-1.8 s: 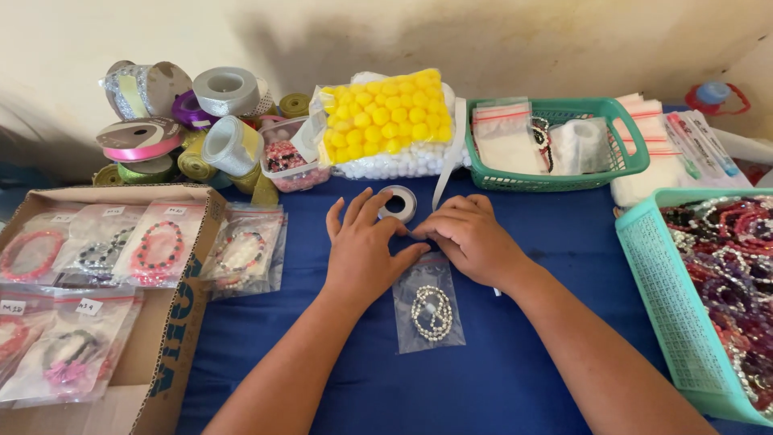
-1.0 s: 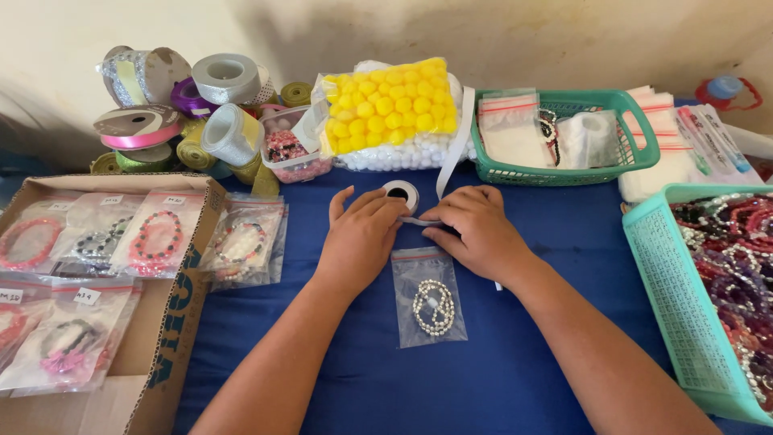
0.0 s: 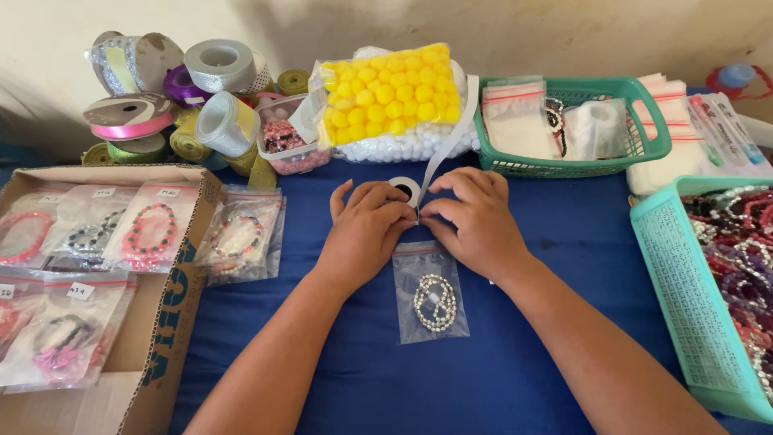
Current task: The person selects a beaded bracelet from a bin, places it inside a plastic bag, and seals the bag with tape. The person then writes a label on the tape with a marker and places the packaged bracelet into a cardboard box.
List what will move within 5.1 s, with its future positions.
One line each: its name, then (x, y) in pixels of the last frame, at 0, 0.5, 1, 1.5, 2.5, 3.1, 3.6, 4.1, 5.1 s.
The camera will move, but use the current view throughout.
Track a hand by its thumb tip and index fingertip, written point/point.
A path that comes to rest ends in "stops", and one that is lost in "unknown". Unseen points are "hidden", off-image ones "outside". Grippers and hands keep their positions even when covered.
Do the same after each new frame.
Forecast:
small white label sticker: hidden hidden hidden hidden hidden hidden hidden (422, 225) (416, 264)
left hand: (407, 224)/(411, 219) (405, 224)/(411, 219) (405, 224)/(411, 219) (405, 222)/(408, 218) (407, 230)/(413, 227) (412, 232)/(413, 226) (409, 229)/(415, 224) (411, 230)/(414, 225) (413, 240)/(410, 227)
right hand: (426, 223)/(429, 217) (419, 231)/(424, 221) (417, 236)/(423, 222) (428, 225)/(429, 218) (429, 229)/(422, 222) (428, 224)/(428, 214) (420, 237)/(428, 224) (433, 228)/(436, 223) (435, 273)/(428, 271)

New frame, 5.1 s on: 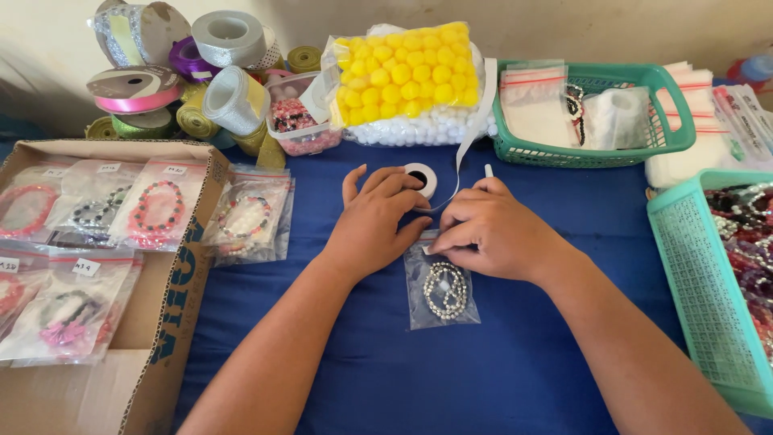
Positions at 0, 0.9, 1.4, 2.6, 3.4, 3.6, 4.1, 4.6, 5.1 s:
clear bag with silver and white bead bracelet: (442, 283) (448, 280) (471, 283) (480, 286) (478, 282) (478, 282) (462, 292) stops
black marker with white end: (490, 178) (499, 215) (522, 213) (524, 245) (529, 219) (526, 228) (507, 244) (501, 248) (495, 251)
white marker cap: hidden (512, 260) (499, 248) (461, 259) (429, 232) (435, 254) (426, 247) stops
small white label sticker: (428, 250) (440, 253) (450, 262) hidden (452, 261) (452, 261) (443, 259) stops
left hand: (425, 226)/(422, 212) (435, 258)/(434, 247) (449, 268)/(443, 257) (450, 262)/(447, 277) (422, 236)/(423, 239) (443, 277)/(431, 261) (420, 257)/(440, 248) (435, 257)/(433, 252) (435, 256)/(433, 251)
right hand: (446, 260)/(439, 258) (488, 217)/(494, 171) (517, 220)/(518, 201) (494, 252)/(483, 252) (506, 214)/(486, 204) (481, 234)/(474, 227) (459, 257)/(455, 251) (455, 261)/(451, 259) (451, 263)/(448, 259)

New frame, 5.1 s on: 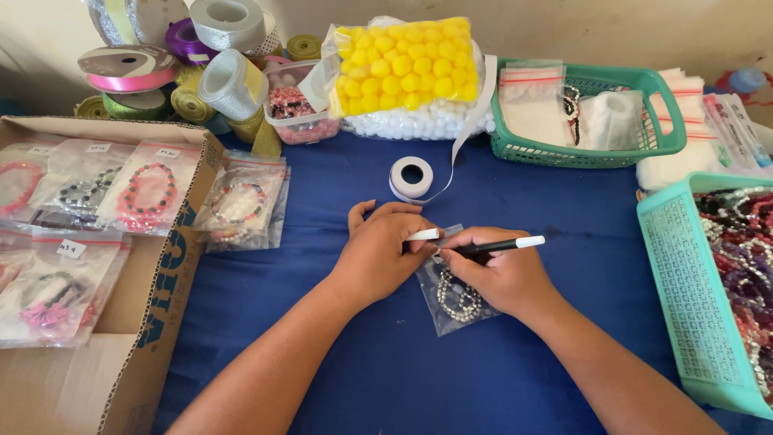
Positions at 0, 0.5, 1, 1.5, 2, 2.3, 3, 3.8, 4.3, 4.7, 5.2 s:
left hand: (430, 250)/(429, 245) (429, 250)/(433, 243) (430, 250)/(435, 239) (436, 248)/(421, 247) (436, 249)/(419, 249) (435, 247)/(424, 247) (432, 251)/(412, 251) (432, 248)/(425, 245) (433, 248)/(427, 245) (435, 249)/(430, 243) (436, 247)/(418, 249)

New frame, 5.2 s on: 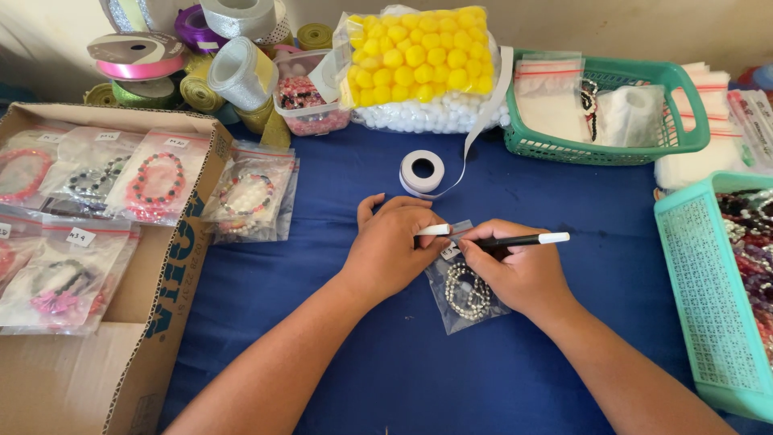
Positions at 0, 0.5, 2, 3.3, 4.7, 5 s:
clear bag with silver and white bead bracelet: (465, 285) (464, 284) (464, 283) (447, 273) (8, 274) (27, 266)
black marker with white end: (511, 242) (513, 240) (517, 236) (490, 195) stops
white marker cap: (435, 230) (434, 230) (452, 234) hidden (497, 241) (497, 241)
small white label sticker: (449, 251) (450, 251) (452, 252) (442, 241) (25, 226) (32, 224)
left hand: (446, 244)/(428, 246) (446, 244)/(431, 245) (452, 240)/(449, 234) (425, 243)/(413, 237) outside outside
right hand: (464, 246)/(461, 243) (466, 249)/(464, 247) (482, 241)/(476, 231) (462, 259)/(469, 239) (47, 257)/(64, 247) (68, 247)/(76, 244)

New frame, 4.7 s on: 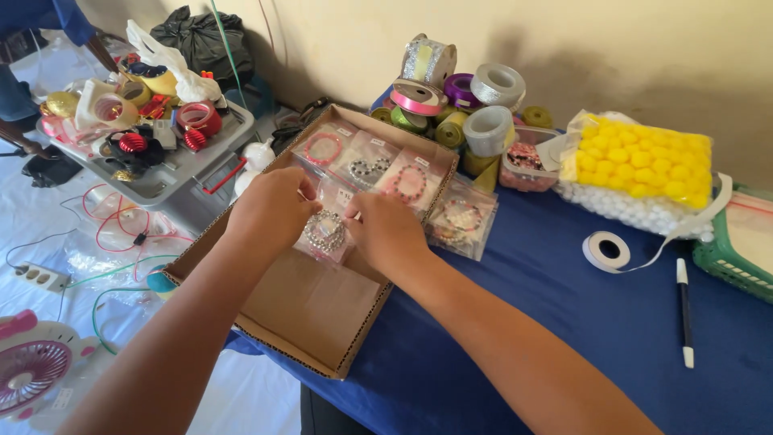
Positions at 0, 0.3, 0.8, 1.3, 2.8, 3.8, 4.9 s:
clear bag with silver and white bead bracelet: (326, 225) (330, 223) (355, 224) (333, 228) stops
small white label sticker: (344, 197) (340, 196) (371, 207) (345, 211) stops
clear bag with multicolored bead bracelet: (464, 219) (464, 219) (464, 219) (481, 216) (548, 257) (682, 371) (682, 371)
left hand: (319, 206)/(307, 199) (326, 185)/(315, 187) (353, 211)/(338, 187) (470, 232)/(471, 209) (534, 287)/(525, 257) (626, 294)/(639, 266) (617, 277)/(628, 277)
right hand: (346, 222)/(354, 219) (351, 219)/(352, 218) (466, 218)/(469, 210) (568, 299)/(569, 289) (652, 379)/(652, 367) (694, 348)/(694, 331) (657, 299)/(652, 293)

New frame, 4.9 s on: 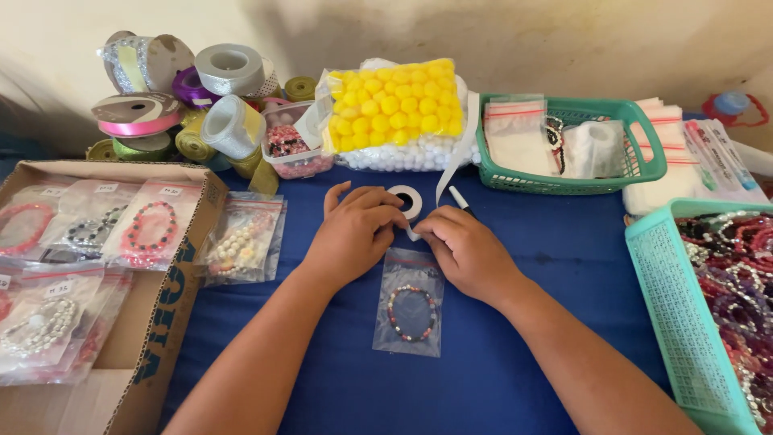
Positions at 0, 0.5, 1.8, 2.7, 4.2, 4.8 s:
left hand: (391, 230)/(399, 226) (408, 246)/(401, 230) (385, 222)/(400, 213) (408, 235)/(408, 226) (407, 244)/(416, 225) (392, 229)/(393, 225)
right hand: (424, 238)/(420, 233) (425, 241)/(413, 233) (426, 239)/(427, 234) (426, 238)/(425, 219) (430, 219)/(429, 208) (426, 246)/(415, 240)

